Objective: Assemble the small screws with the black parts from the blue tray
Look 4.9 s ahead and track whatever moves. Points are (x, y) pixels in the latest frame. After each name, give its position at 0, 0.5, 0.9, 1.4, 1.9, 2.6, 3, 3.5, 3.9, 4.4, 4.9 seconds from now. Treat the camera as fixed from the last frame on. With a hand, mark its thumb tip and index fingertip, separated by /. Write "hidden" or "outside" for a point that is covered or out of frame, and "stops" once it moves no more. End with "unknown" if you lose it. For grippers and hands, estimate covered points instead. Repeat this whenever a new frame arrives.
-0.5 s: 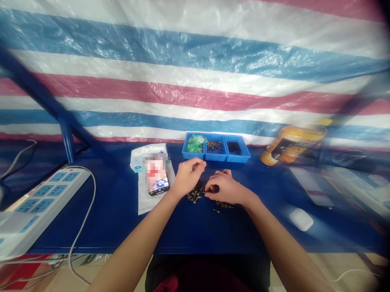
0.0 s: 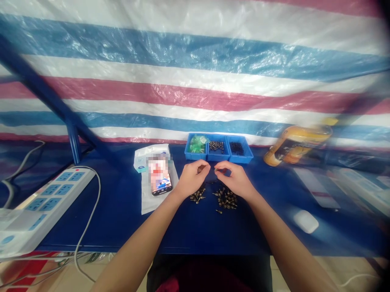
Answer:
small black part: hidden hidden hidden hidden hidden (206, 187) (214, 166) (215, 167) (213, 167) (213, 165) hidden
left hand: (210, 167)/(212, 171) (212, 170)/(215, 173) (212, 168)/(213, 171) (209, 166)/(211, 170) (206, 165)/(209, 169) (207, 164)/(208, 167) (211, 170)/(214, 165) (214, 169)/(216, 168) (212, 170)/(213, 169) (200, 160)/(195, 164) (208, 167)/(208, 168)
right hand: (218, 172)/(214, 169) (216, 169)/(217, 172) (219, 163)/(227, 176) (219, 166)/(217, 165) (205, 191)/(207, 191) (207, 188)/(209, 191) (216, 168)/(213, 168) (216, 166)/(215, 171) (214, 168)/(214, 174) (215, 166)/(215, 170) (222, 160)/(222, 172)

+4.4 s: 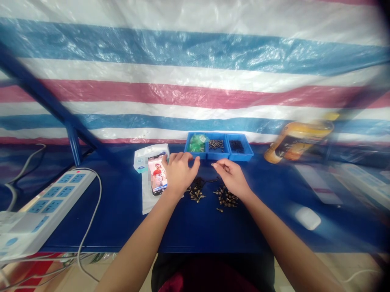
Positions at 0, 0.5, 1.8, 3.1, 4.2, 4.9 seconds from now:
left hand: (199, 158)/(194, 163) (208, 166)/(207, 167) (204, 166)/(206, 167) (204, 165)/(206, 166) (214, 171)/(213, 170) (211, 170)/(214, 168)
right hand: (215, 165)/(215, 169) (222, 158)/(222, 170) (211, 179)/(211, 184) (216, 177)/(214, 179) (214, 167)/(213, 169) (216, 166)/(214, 168)

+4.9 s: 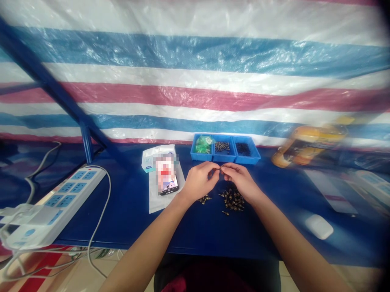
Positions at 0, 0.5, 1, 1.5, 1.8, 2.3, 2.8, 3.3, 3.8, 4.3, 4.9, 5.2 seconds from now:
left hand: (217, 172)/(221, 170) (219, 171)/(220, 170) (215, 165)/(215, 164) (216, 167)/(216, 165) (217, 170)/(218, 170) (217, 167)/(217, 160) (217, 167)/(218, 167) (216, 171)/(216, 170) (216, 175)/(216, 175) (217, 170)/(217, 173) (221, 173)/(221, 180) (217, 167)/(217, 172)
right hand: (223, 168)/(220, 170) (222, 168)/(221, 170) (230, 161)/(235, 171) (238, 157)/(237, 159) (223, 167)/(224, 175) (226, 166)/(225, 168) (240, 154)/(241, 157) (224, 179)/(224, 176) (226, 175)/(221, 176) (222, 172)/(221, 167) (220, 177)/(217, 167) (223, 171)/(221, 171)

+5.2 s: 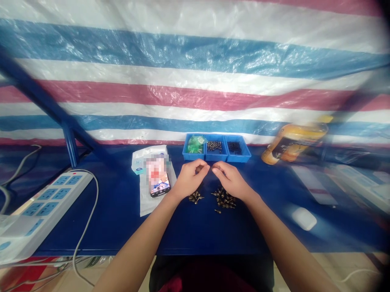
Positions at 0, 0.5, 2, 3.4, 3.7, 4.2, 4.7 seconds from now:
left hand: (209, 167)/(209, 172) (210, 168)/(209, 172) (201, 168)/(203, 171) (211, 172)/(214, 173) (211, 171)/(213, 170) (205, 166)/(206, 163) (199, 164)/(201, 163)
right hand: (214, 170)/(213, 171) (216, 166)/(216, 175) (206, 184)/(205, 188) (213, 167)/(213, 170) (215, 165)/(217, 173) (220, 162)/(221, 164) (225, 184)/(222, 180)

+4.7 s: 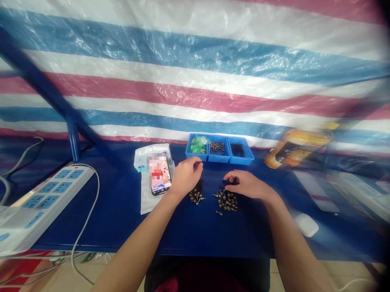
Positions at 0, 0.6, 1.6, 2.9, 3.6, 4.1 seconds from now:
left hand: (201, 164)/(203, 163) (204, 166)/(205, 165) (208, 171)/(209, 168) (209, 172)/(215, 172) (208, 172)/(212, 171) (210, 171)/(212, 171)
right hand: (227, 186)/(224, 181) (225, 182)/(221, 185) (212, 182)/(209, 185) (215, 174)/(212, 171) (214, 174)/(212, 172) (217, 169)/(215, 171)

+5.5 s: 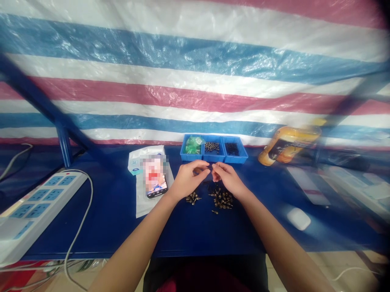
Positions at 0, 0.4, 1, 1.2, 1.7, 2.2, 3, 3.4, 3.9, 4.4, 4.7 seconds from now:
right hand: (213, 163)/(215, 174) (218, 164)/(219, 165) (207, 182)/(205, 183) (207, 181)/(206, 184) (210, 172)/(208, 172) (210, 170)/(208, 169) (213, 165)/(214, 174) (213, 165)/(217, 176) (227, 155)/(229, 160) (212, 166)/(211, 175) (212, 165)/(213, 176)

